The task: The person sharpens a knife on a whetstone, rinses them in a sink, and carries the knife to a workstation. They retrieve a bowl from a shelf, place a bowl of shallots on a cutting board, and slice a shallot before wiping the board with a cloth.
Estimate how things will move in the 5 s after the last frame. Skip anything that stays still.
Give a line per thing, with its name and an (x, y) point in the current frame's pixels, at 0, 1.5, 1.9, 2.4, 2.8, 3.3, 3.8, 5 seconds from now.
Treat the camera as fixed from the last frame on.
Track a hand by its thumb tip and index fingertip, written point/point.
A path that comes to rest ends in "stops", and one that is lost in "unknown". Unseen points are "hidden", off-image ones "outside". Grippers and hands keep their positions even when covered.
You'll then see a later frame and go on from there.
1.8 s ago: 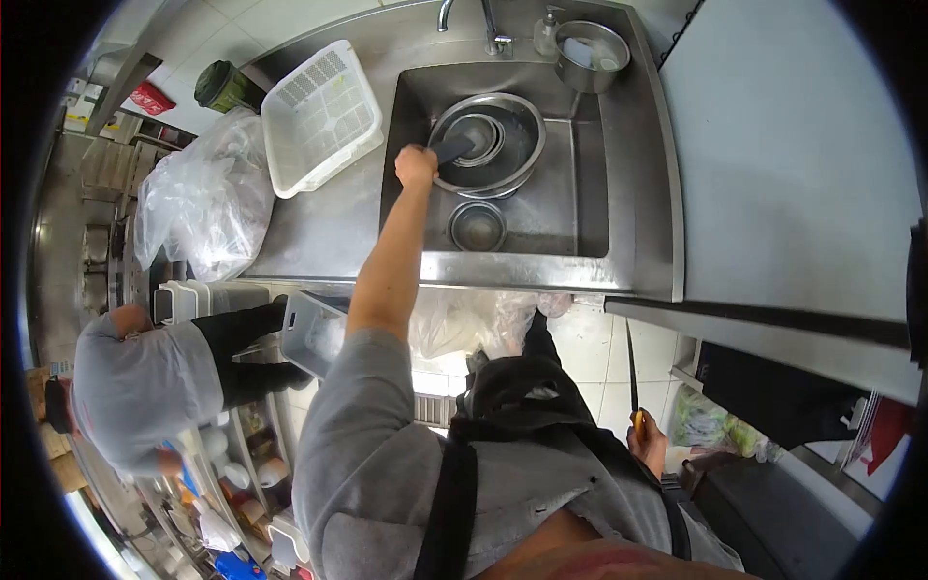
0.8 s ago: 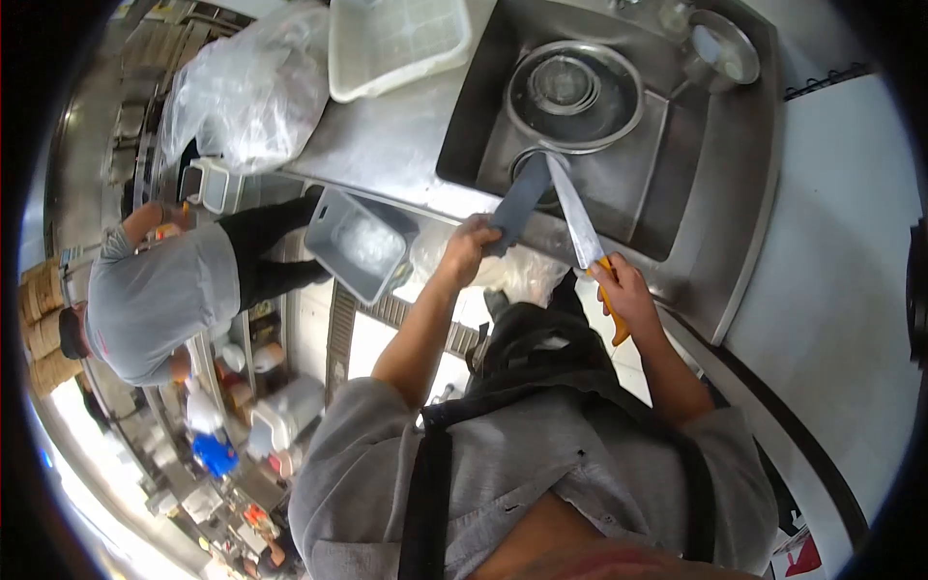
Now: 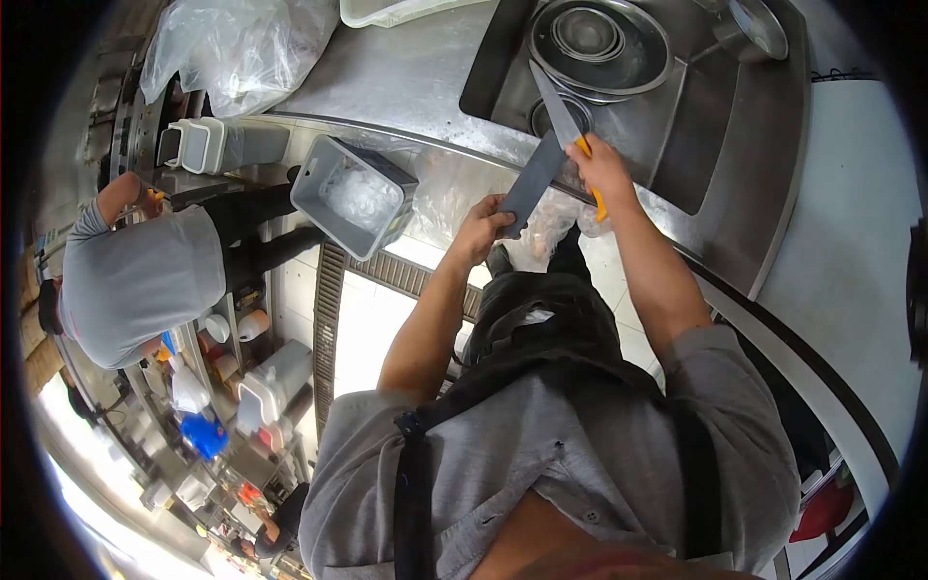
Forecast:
yellow-handled knife: (568, 133) (574, 161) (583, 214) (594, 203) (580, 229) (583, 201) (582, 199) (574, 136)
right hand: (573, 152)/(583, 158) (574, 179)/(585, 179) (584, 223)/(593, 220) (588, 215)/(598, 219) (580, 235)/(587, 229) (582, 210)/(590, 204) (581, 208)/(588, 197) (572, 159)/(585, 161)

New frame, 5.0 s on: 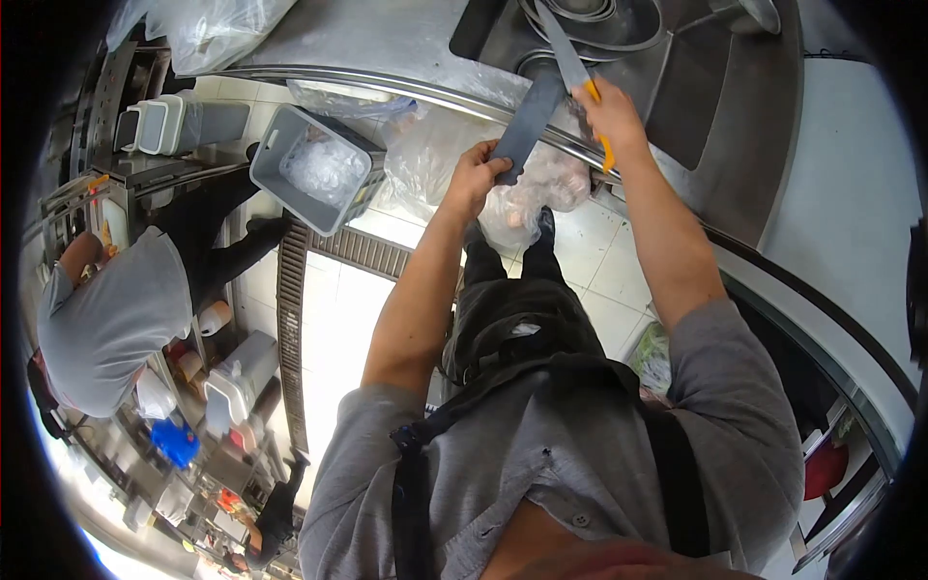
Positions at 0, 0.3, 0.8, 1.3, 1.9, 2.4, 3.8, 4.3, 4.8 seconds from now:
yellow-handled knife: (577, 78) (584, 151) (639, 39) (631, 49) (624, 170) (583, 121) (561, 96) (547, 94) (558, 118)
dark gray whetstone: (526, 128) (523, 133) (482, 97) (482, 61) (549, 139) (540, 149) (536, 149) (533, 150) (531, 157)
left hand: (509, 158)/(509, 142) (515, 161)/(511, 145) (456, 130)/(446, 118) (418, 9)/(438, 13) (546, 119)/(558, 125) (523, 130)/(546, 135) stops
right hand: (576, 101)/(587, 106) (590, 157)/(597, 156) (637, 29)/(645, 31) (648, 61)/(645, 61) (644, 208)/(646, 175) (602, 156)/(599, 130) (583, 131)/(581, 105) (576, 134)/(570, 110) (583, 151)/(577, 121)

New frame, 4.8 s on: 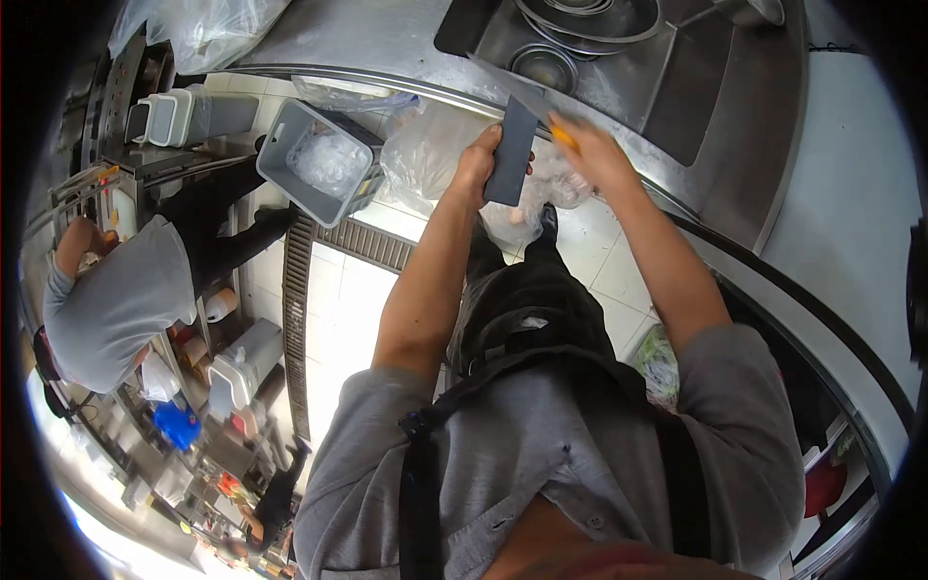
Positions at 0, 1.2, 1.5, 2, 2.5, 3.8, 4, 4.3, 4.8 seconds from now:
yellow-handled knife: (539, 110) (513, 95) (571, 165) (592, 183) (578, 179) (568, 106) (560, 177) (620, 56) (699, 235)
dark gray whetstone: (512, 151) (506, 152) (509, 142) (510, 144) (511, 146) (487, 121) (484, 122) (483, 99) (778, 93)
left hand: (498, 125)/(522, 132) (495, 121)/(520, 129) (495, 123)/(519, 131) (495, 125)/(519, 132) (496, 123)/(521, 132) (507, 137)/(473, 110) (504, 137)/(471, 110) (495, 98)/(475, 76) (798, 113)/(789, 80)
right hand: (565, 144)/(559, 114) (544, 126)/(538, 100) (589, 188)/(583, 159) (609, 214)/(605, 183) (595, 202)/(590, 173) (570, 112)/(573, 126) (566, 163)/(567, 174) (617, 79)/(634, 65) (687, 265)/(698, 249)

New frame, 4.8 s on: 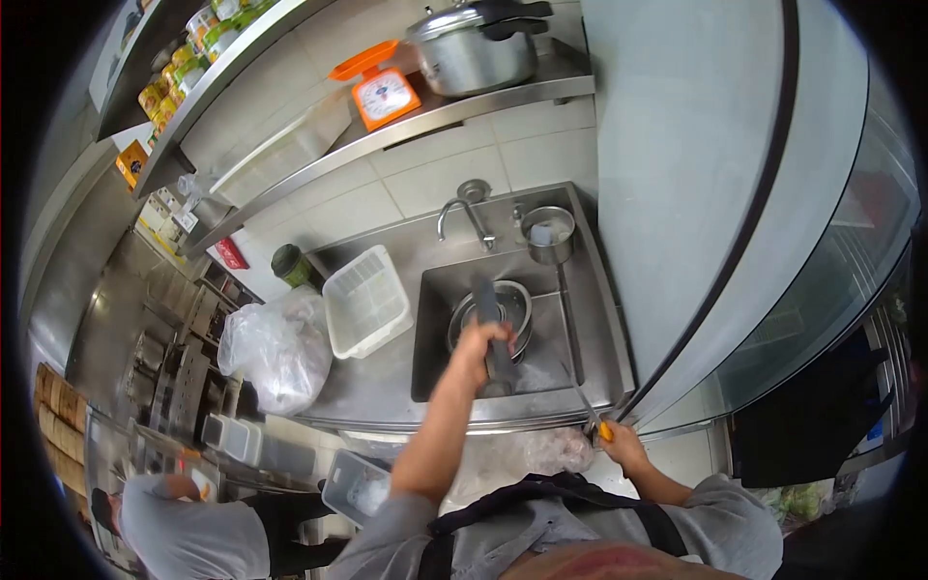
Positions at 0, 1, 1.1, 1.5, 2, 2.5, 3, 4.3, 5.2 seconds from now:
yellow-handled knife: (593, 413) (615, 433) (600, 410) (598, 403) (562, 377) (581, 387) (562, 368) (580, 366) (581, 380)
left hand: (501, 328)/(502, 314) (564, 59)/(559, 58) (571, 115)/(568, 106) (295, 260)/(280, 236) (475, 336)/(473, 334) (498, 254)/(493, 241) (446, 239)/(450, 243) (500, 250)/(500, 247) (506, 267)/(499, 264)
right hand: (598, 435)/(603, 421) (624, 443)/(619, 429) (613, 437)/(611, 418) (603, 424)/(605, 407) (568, 399)/(573, 380) (586, 413)/(594, 394) (569, 397)/(575, 376) (586, 393)/(591, 374) (590, 409)/(592, 386)

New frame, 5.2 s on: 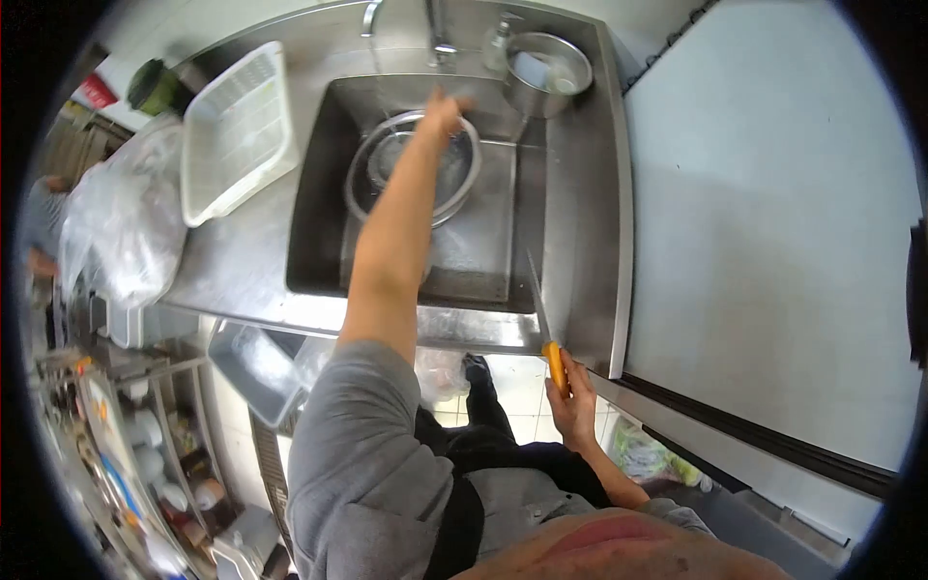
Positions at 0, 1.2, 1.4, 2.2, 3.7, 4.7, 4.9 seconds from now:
yellow-handled knife: (547, 331) (402, 536) (391, 548) (333, 568) outside outside outside
left hand: (466, 102)/(452, 92) (392, 537)/(393, 535) (401, 559)/(406, 557) (351, 572)/(351, 572) outside outside outside

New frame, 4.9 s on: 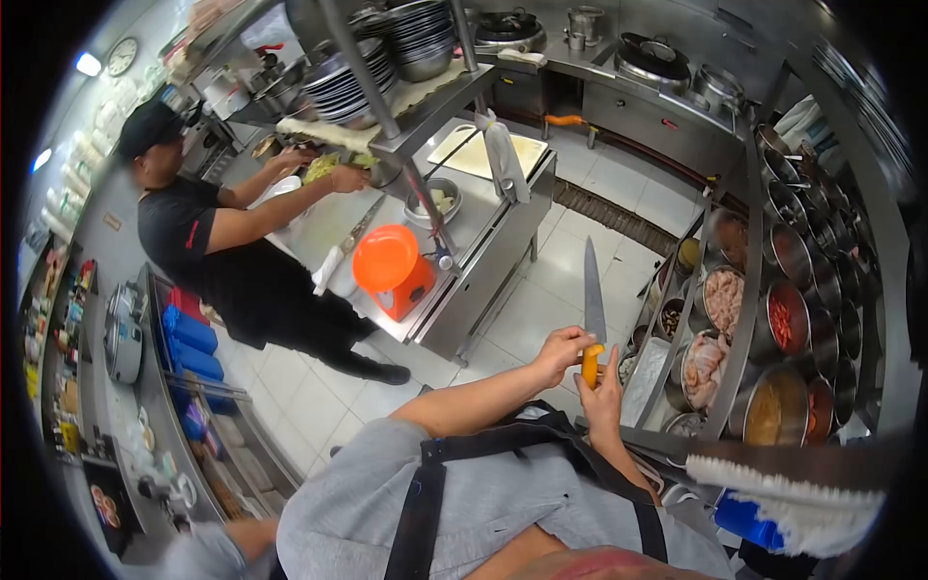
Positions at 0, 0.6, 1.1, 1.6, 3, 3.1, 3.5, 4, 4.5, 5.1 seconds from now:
yellow-handled knife: (594, 322) (640, 202) (675, 157) hidden (527, 118) (526, 120) (533, 115) (536, 94) (507, 113) (477, 124)
left hand: (593, 331)/(590, 336) (636, 194)/(644, 199) (605, 172)/(606, 173) (573, 122)/(570, 131) (532, 128)/(523, 128) (531, 126)/(522, 126) (529, 117)/(523, 119) (552, 144)/(536, 145) (568, 205)/(567, 222) (527, 156)/(527, 165)
right hand: (576, 373)/(611, 344) (624, 235)/(651, 218) (666, 177)/(682, 165) (641, 182)/(643, 177) (537, 114)/(523, 109) (536, 115)/(523, 110) (544, 107)/(534, 103) (548, 84)/(538, 93) (520, 107)/(510, 108) (487, 114)/(476, 118)

